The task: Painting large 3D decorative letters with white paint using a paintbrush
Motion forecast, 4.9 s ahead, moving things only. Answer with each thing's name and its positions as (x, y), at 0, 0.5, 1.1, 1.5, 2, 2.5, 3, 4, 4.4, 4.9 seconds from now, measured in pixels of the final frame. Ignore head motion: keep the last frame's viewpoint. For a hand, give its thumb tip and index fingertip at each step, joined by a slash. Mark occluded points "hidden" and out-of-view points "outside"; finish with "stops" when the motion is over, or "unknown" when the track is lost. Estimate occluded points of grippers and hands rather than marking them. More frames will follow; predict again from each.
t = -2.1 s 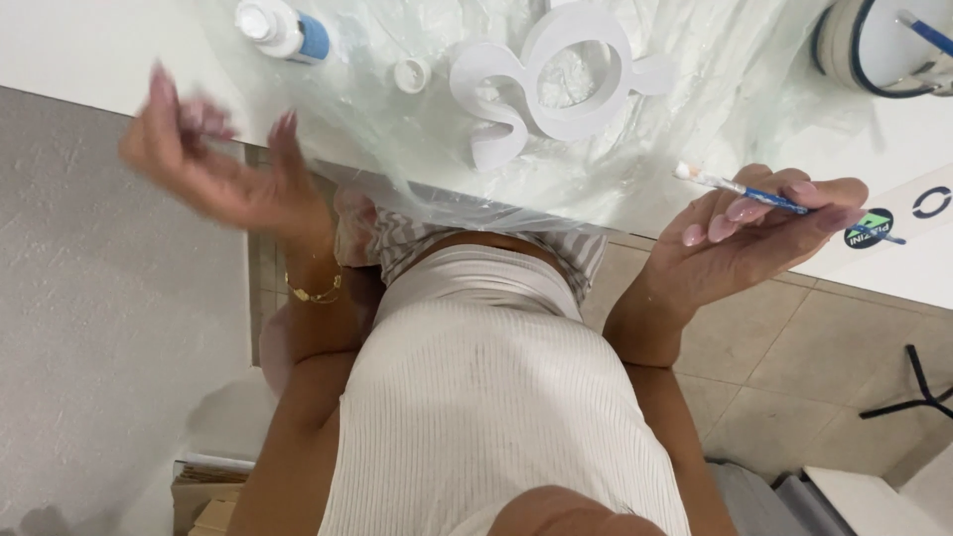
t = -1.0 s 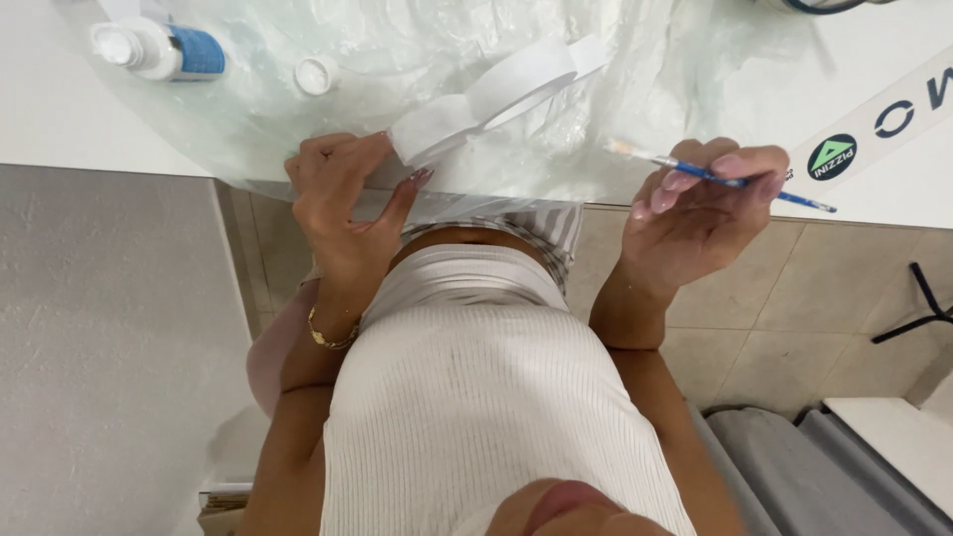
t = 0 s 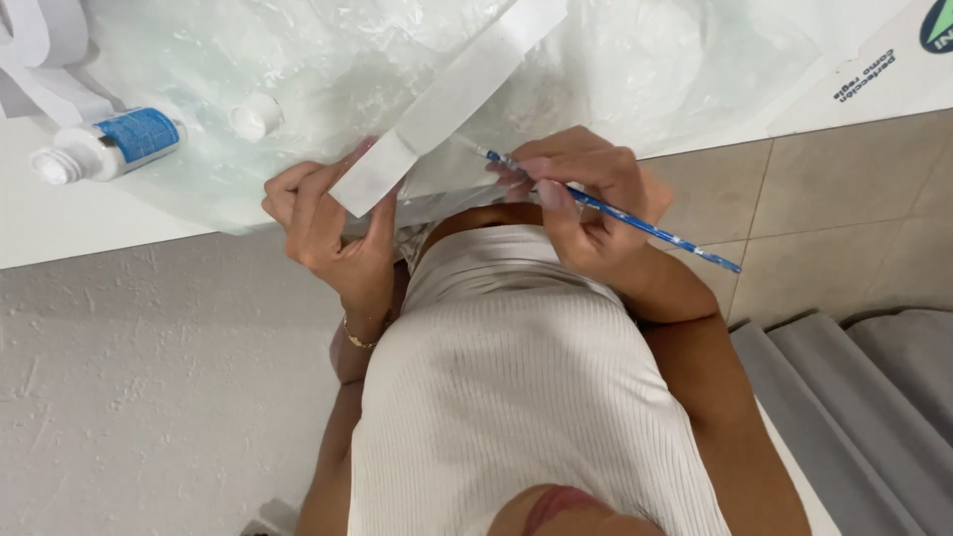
white 3D joined letters "Sol": (454, 97) (445, 95) (438, 77) (435, 65) (434, 49) (357, 17) (450, 50) (496, 115) (483, 87) (484, 92)
blue paint-stained paintbrush: (599, 205) (594, 200) (591, 205) (600, 186) (582, 174) (751, 241) (643, 69) (661, 126) (656, 156) (613, 158)
left hand: (390, 158)/(373, 157) (391, 151)/(361, 155) (399, 182)/(353, 199) (393, 180)/(365, 180) (392, 166)/(354, 155) (316, 159)/(292, 121) (349, 181)/(365, 132) (369, 189)/(389, 142) (357, 192)/(381, 149) (359, 200)/(382, 154)
right hand: (535, 181)/(523, 170) (537, 164)/(529, 154) (559, 159)/(546, 147) (576, 138)/(554, 135) (575, 120)/(543, 114) (711, 230)/(772, 233) (630, 94)/(620, 60) (614, 144)/(625, 120) (635, 189)/(667, 135) (614, 206)/(618, 137)

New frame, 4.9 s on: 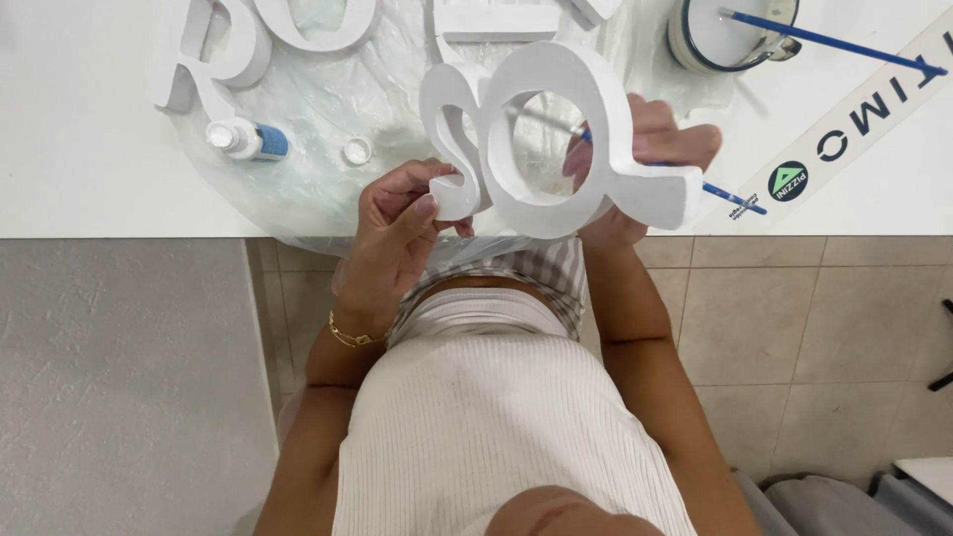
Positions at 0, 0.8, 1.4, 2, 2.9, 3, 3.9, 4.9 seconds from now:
white 3D joined letters "Sol": (546, 140) (541, 147) (539, 156) (549, 142) (505, 96) (509, 99) (519, 103) (527, 121)
blue paint-stained paintbrush: (640, 158) (644, 170) (642, 164) (625, 168) (766, 223) (689, 244) (642, 205) (686, 203)
left hand: (436, 201)/(456, 177) (423, 207)/(444, 179) (423, 208)/(443, 183) (436, 206)/(453, 183) (441, 194)/(419, 169) (449, 193)/(427, 171) (460, 193)/(439, 169) (480, 199)/(451, 163)
right hand: (641, 182)/(642, 150) (639, 199)/(644, 160) (637, 172)/(646, 156) (621, 178)/(641, 165) (755, 195)/(762, 194) (666, 214)/(673, 208) (635, 177)/(625, 158) (670, 191)/(665, 180)

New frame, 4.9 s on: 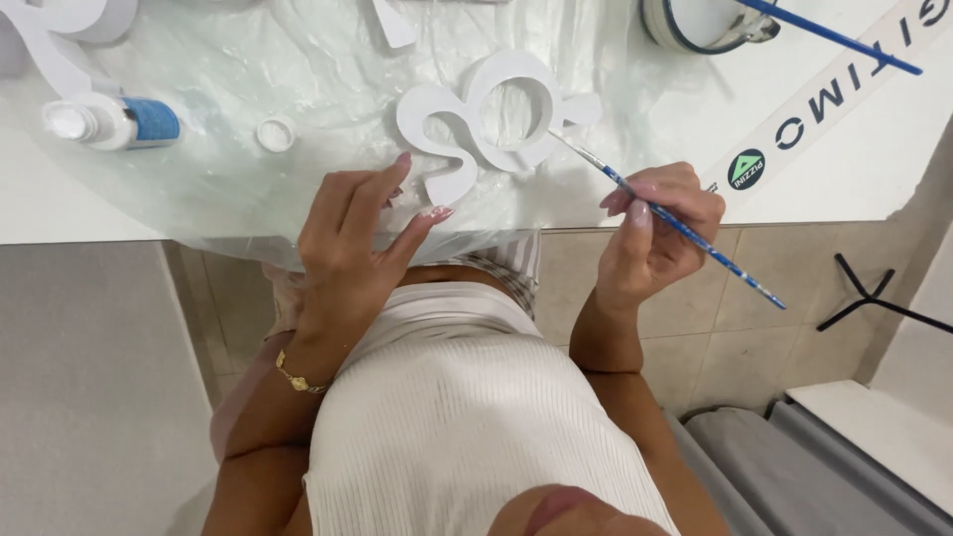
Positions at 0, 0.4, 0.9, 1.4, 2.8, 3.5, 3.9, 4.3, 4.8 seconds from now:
blue paint-stained paintbrush: (666, 217) (585, 188) (646, 194) (691, 210) (422, 219) (666, 179) (690, 173) (631, 127) (735, 196)
small white paint bottle with blue label: (113, 122) (113, 122) (113, 122) (113, 122) (201, 139) (130, 120) (149, 133) stops
left hand: (440, 203)/(406, 164) (447, 200)/(428, 168) (459, 202)/(432, 174) (465, 219)/(429, 177) (211, 150)/(175, 143) (154, 128)/(56, 101) (170, 232)/(97, 227) (462, 236)/(420, 185) (462, 208)/(429, 168)
right hand: (649, 204)/(643, 190) (573, 173)/(543, 160) (607, 169)/(581, 176) (677, 186)/(634, 181) (437, 215)/(409, 214) (725, 187)/(683, 183) (701, 177)/(694, 172) (659, 119)/(647, 118) (753, 195)/(728, 194)

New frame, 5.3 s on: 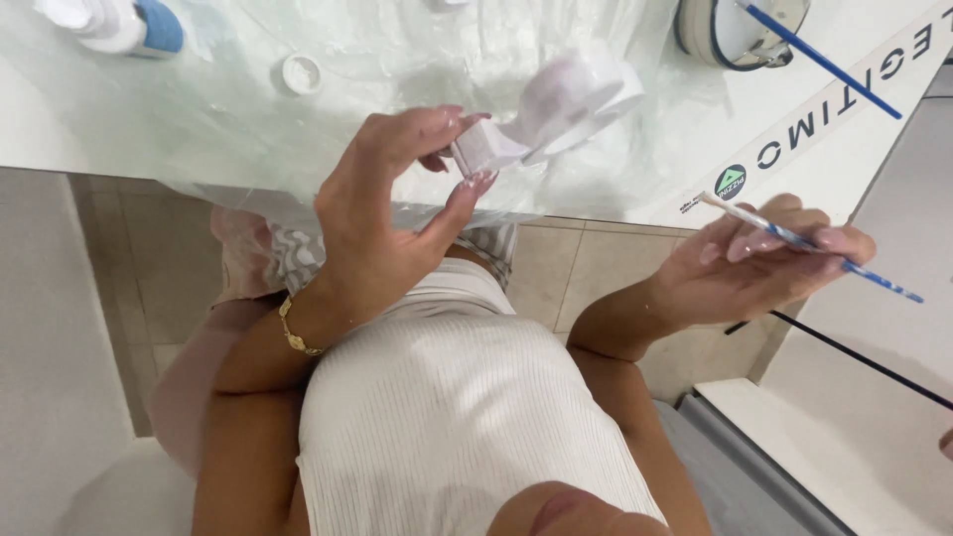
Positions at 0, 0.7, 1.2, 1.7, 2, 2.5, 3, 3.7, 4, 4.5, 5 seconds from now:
white 3D joined letters "Sol": (558, 107) (571, 82) (570, 74) (558, 68) (547, 62) (541, 54) (545, 62) (550, 69) (556, 71) (557, 71) (538, 63)
blue paint-stained paintbrush: (807, 246) (626, 353) (624, 226) (627, 216) (621, 217) (584, 231) (595, 241) (622, 216) (629, 217) (627, 234) (628, 246)
left hand: (487, 166)/(455, 124) (467, 177)/(463, 159) (475, 163)/(452, 150) (473, 150)/(449, 137) (468, 148)/(439, 134) (464, 144)/(443, 130) (468, 150)/(447, 137) (475, 156)/(450, 150) (476, 161)/(452, 155) (473, 161)/(448, 155) (462, 160)/(432, 154)
right hand: (836, 263)/(811, 242) (584, 318)/(581, 304) (624, 223)/(599, 210) (626, 211)/(610, 198) (609, 201)/(587, 185) (569, 218)/(548, 190) (583, 235)/(567, 200) (615, 208)/(589, 187) (627, 209)/(602, 197) (620, 222)/(600, 209) (620, 239)/(584, 219)

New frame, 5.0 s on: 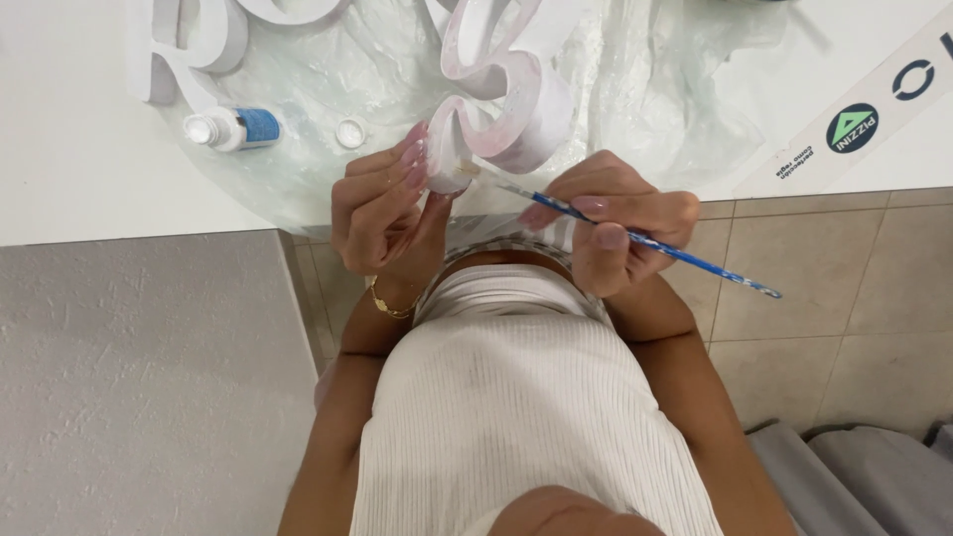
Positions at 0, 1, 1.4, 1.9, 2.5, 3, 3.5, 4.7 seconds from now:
white 3D joined letters "Sol": (503, 74) (486, 70) (487, 62) (489, 58) (493, 56) stops
blue paint-stained paintbrush: (619, 231) (596, 231) (561, 239) (548, 233) (604, 201) (628, 184) (609, 216) (577, 219)
right hand: (605, 225)/(571, 211) (577, 222)/(541, 201) (542, 226)/(526, 204) (528, 220)/(515, 203) (582, 189)/(543, 166) (617, 175)/(574, 169) (597, 209)/(553, 199) (565, 217)/(537, 207)

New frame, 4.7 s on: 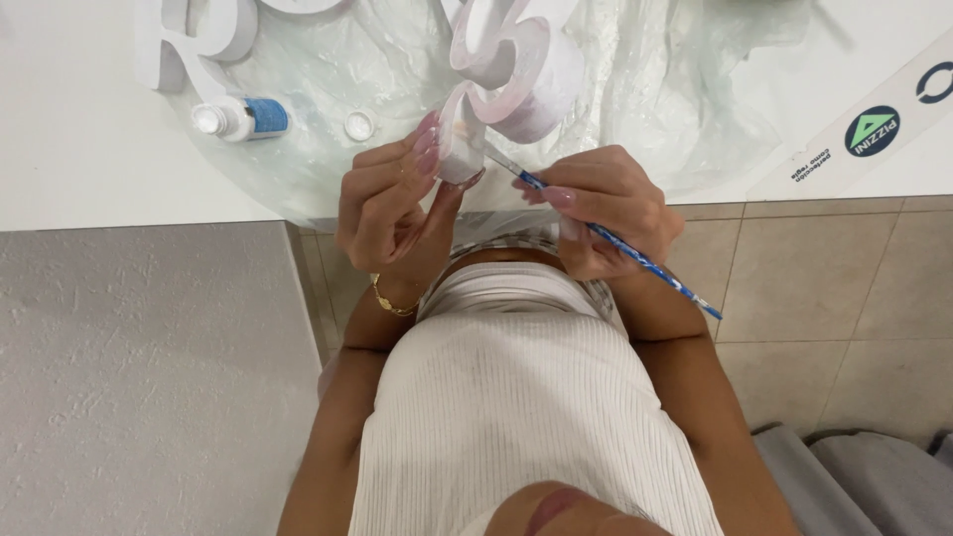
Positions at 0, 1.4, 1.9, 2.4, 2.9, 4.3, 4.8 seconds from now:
white 3D joined letters "Sol": (511, 60) (133, 93) (172, 78) (306, 43) (397, 49) (413, 40) (413, 49)
blue paint-stained paintbrush: (587, 222) (294, 98) (287, 94) (594, 274) (533, 263) (538, 272) (567, 271)
left hand: (469, 160)/(436, 163) (112, 190)/(105, 161) (140, 177)/(100, 141) (305, 154)/(262, 162) (402, 166)/(385, 162) (427, 147)/(403, 161) (424, 161)/(401, 163)
right hand: (574, 219)/(546, 208) (242, 98)/(250, 97) (245, 95)/(256, 87) (597, 330)/(604, 277) (531, 248)/(511, 236) (529, 271)/(517, 242) (576, 260)/(550, 247)

